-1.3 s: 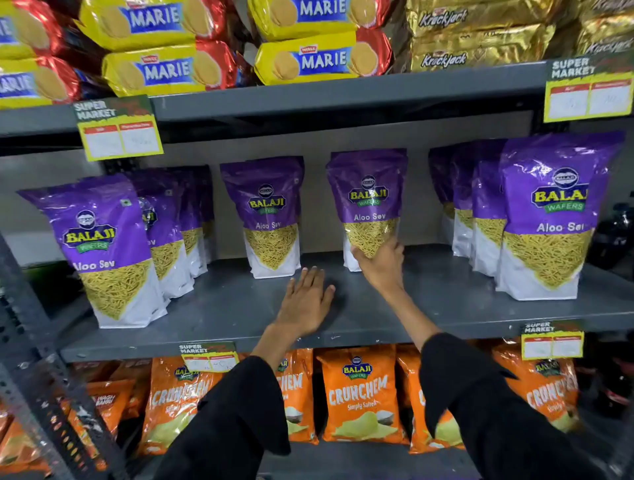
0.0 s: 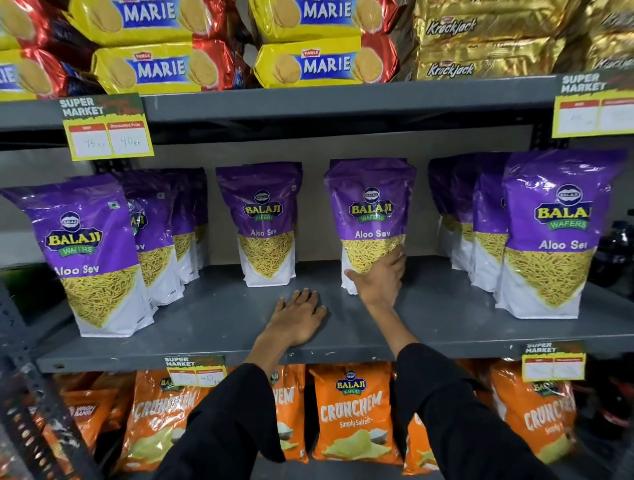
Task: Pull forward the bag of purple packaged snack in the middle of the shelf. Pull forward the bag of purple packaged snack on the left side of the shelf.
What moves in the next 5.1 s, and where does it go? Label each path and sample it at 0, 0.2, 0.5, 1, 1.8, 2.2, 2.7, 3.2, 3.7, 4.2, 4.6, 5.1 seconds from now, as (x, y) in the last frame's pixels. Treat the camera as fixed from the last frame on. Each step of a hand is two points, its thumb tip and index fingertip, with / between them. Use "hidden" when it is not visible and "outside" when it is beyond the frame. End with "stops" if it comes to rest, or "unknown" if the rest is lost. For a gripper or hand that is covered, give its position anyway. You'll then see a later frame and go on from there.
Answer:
purple Balaji Aloo Sev bag: (371, 226) (372, 228) (379, 234) (389, 241) (388, 240) (387, 237) (390, 239) (394, 237) (411, 238) stops
purple Balaji Aloo Sev bag: (263, 225) (263, 225) (263, 225) (263, 225) (263, 225) (263, 225) (263, 225) (263, 225) (263, 225) (257, 225) (253, 225) (251, 229)
left hand: (323, 305)/(315, 290) (321, 304)/(314, 288) (323, 305)/(315, 289) (324, 305)/(317, 291) (324, 305)/(318, 291) (324, 305)/(317, 291) (324, 306)/(317, 294) (326, 305)/(319, 294) (273, 306)/(269, 294) (219, 314)/(215, 298) (214, 315)/(213, 298) (213, 309)/(210, 292)
right hand: (345, 274)/(403, 249) (345, 278)/(406, 251) (350, 289)/(416, 261) (357, 299)/(428, 269) (358, 295)/(427, 269) (357, 293)/(426, 266) (363, 293)/(429, 268) (363, 294)/(438, 269) (299, 296)/(322, 270) (236, 261)/(294, 244) (233, 268)/(295, 244) (229, 274)/(290, 249)

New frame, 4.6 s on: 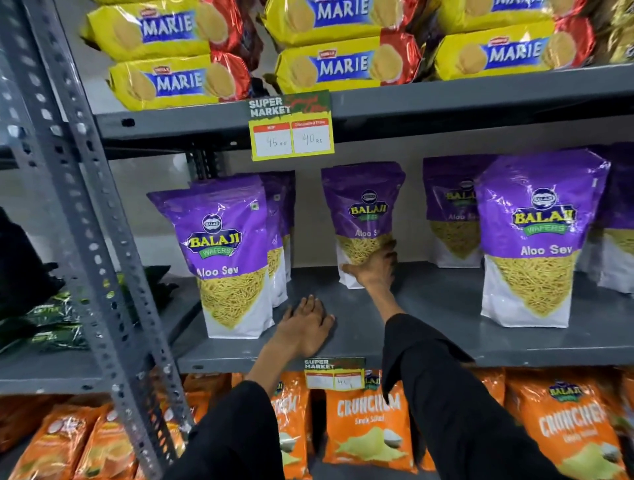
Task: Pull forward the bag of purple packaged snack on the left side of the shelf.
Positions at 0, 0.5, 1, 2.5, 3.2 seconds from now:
purple Balaji Aloo Sev bag: (364, 226) (368, 229) (374, 244) stops
right hand: (339, 269)/(399, 245) (340, 275)/(399, 249) (343, 298)/(412, 265) (349, 317)/(415, 282) (347, 310)/(407, 279)

